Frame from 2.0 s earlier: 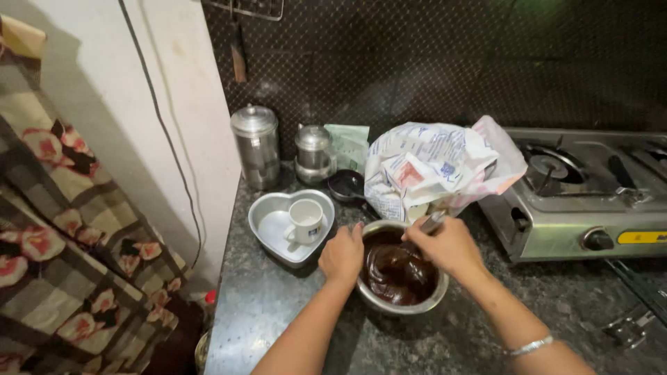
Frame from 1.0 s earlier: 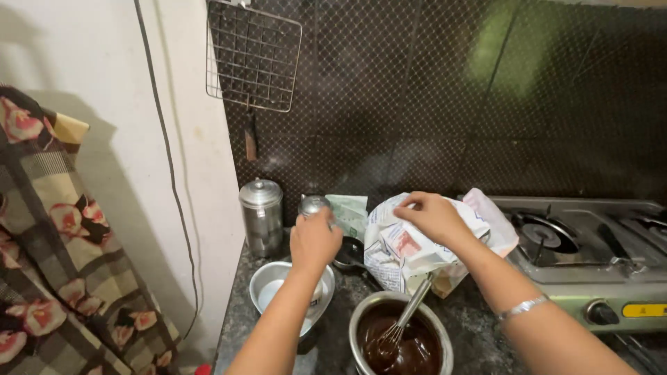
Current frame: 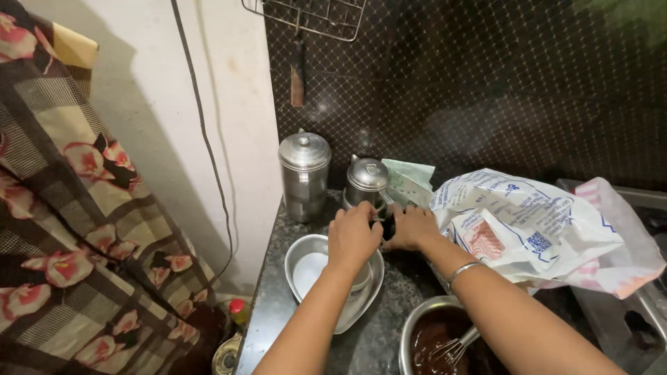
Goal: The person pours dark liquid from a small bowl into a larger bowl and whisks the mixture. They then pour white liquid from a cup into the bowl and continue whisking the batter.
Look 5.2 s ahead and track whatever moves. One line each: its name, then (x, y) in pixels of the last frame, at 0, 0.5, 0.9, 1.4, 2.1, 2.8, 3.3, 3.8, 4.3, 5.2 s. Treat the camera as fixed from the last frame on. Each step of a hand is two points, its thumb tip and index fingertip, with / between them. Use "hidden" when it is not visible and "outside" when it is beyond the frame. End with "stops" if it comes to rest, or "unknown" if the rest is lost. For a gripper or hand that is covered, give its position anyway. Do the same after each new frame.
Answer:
small dark bowl: (388, 228) (381, 237) (413, 252) (433, 268) (442, 273) (474, 276) (494, 285) (509, 294) (506, 293) (465, 276)
small metal spoon: hidden (360, 218) (396, 243) (478, 300) (500, 270) (522, 275) (543, 276) (553, 278) (553, 278) (526, 293)
left hand: (376, 225)/(371, 213) (363, 226)/(355, 213) (388, 221)/(420, 235) (409, 239)/(440, 252) (420, 242)/(441, 246) (462, 241)/(475, 249) (490, 252)/(498, 251) (514, 268)/(520, 262) (511, 266)/(515, 256) (456, 247)/(463, 250)
right hand: (384, 250)/(392, 207) (383, 263)/(381, 218) (421, 299)/(398, 214) (499, 342)/(483, 270) (548, 271)/(525, 267) (577, 275)/(548, 268) (594, 276)/(563, 269) (607, 279)/(577, 272) (608, 279)/(577, 271) (573, 288)/(549, 285)

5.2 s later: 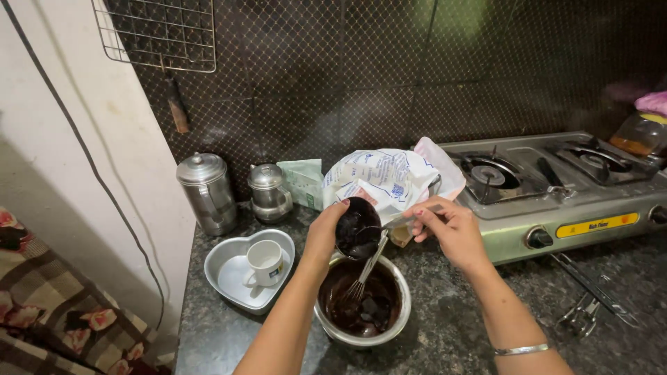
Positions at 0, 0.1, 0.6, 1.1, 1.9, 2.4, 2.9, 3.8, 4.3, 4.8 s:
small dark bowl: (357, 228) (355, 229) (354, 228) (349, 223) (345, 239) (336, 242) (334, 241) (311, 235) stops
small metal spoon: (394, 224) (392, 224) (399, 225) (387, 237) (379, 232) (363, 222) (348, 216) (311, 197) (305, 208) (304, 212)
left hand: (340, 204)/(351, 207) (339, 203)/(349, 207) (336, 207)/(346, 208) (329, 203)/(335, 205) (321, 214)/(335, 222) (312, 219)/(327, 226) (309, 220)/(322, 226) (267, 196)/(275, 213) (268, 201)/(271, 207) (273, 213)/(272, 214)
right hand: (420, 209)/(408, 214) (419, 211)/(408, 215) (426, 209)/(414, 214) (404, 215)/(396, 221) (394, 196)/(391, 211) (381, 192)/(377, 205) (354, 223)/(352, 230) (321, 199)/(321, 198) (316, 209)/(315, 206) (316, 218)/(313, 216)

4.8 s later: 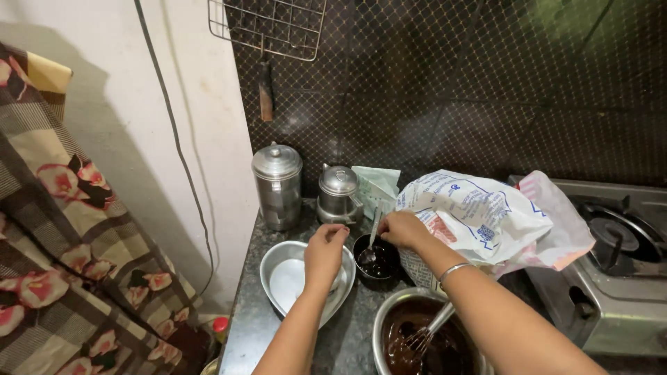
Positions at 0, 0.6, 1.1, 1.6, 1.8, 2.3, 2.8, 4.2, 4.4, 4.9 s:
metal wire whisk: (436, 323) (436, 323) (444, 340) (447, 354) (464, 341) (448, 367) (428, 334) (440, 318) (415, 335) (444, 320)
left hand: (345, 229)/(343, 228) (378, 268)/(374, 269) (391, 290)/(379, 300) (401, 293)/(384, 302) (404, 297)/(387, 306) (404, 294)/(388, 308) (402, 292)/(388, 305) stops
right hand: (385, 237)/(381, 233) (414, 262)/(418, 254) (464, 327)/(476, 317) (439, 350)/(437, 358) (467, 332)/(473, 341) (434, 360)/(426, 368) (415, 318)/(407, 321) (431, 304)/(429, 309) (407, 329)/(401, 334) (439, 307)/(434, 310)

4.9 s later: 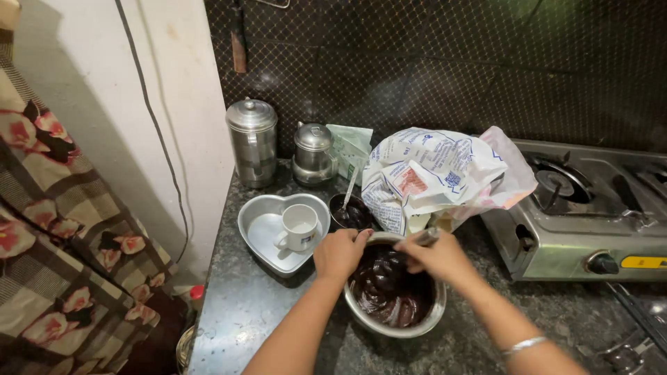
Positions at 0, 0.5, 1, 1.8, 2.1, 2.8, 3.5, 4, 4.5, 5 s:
metal wire whisk: (409, 252) (426, 261) (400, 272) (424, 254) (400, 274) (406, 251) (400, 249) (422, 259) (413, 292) (383, 262)
right hand: (404, 243)/(400, 247) (419, 255)/(414, 260) (390, 259)/(400, 264) (417, 238)/(417, 248) (387, 268)/(400, 273) (401, 242)/(396, 243) (389, 243)/(387, 246) (415, 256)/(414, 263) (402, 295)/(399, 303) (369, 255)/(365, 264)

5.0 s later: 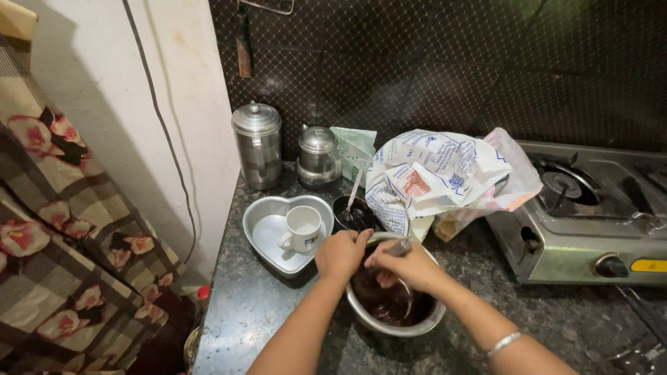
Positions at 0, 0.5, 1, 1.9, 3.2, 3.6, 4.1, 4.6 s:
metal wire whisk: (390, 262) (406, 248) (431, 285) (445, 236) (425, 240) (426, 243) (438, 244) (430, 258)
right hand: (376, 256)/(371, 265) (403, 245)/(399, 248) (422, 284)/(417, 291) (438, 223)/(431, 232) (423, 229)/(416, 240) (415, 237)/(413, 243) (426, 237)/(422, 246) (418, 243)/(415, 253)

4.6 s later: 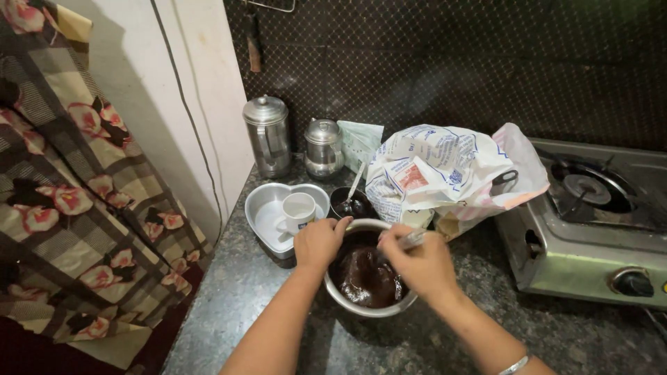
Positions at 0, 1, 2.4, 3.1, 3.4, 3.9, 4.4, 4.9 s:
metal wire whisk: (394, 248) (397, 251) (396, 272) (371, 253) (406, 227) (399, 237) (393, 251) (408, 244)
right hand: (382, 232)/(382, 242) (397, 244)/(405, 243) (387, 264)/(388, 275) (363, 248)/(361, 260) (402, 217)/(402, 232) (389, 229)/(391, 239) (384, 243)/(390, 248) (397, 234)/(403, 243)

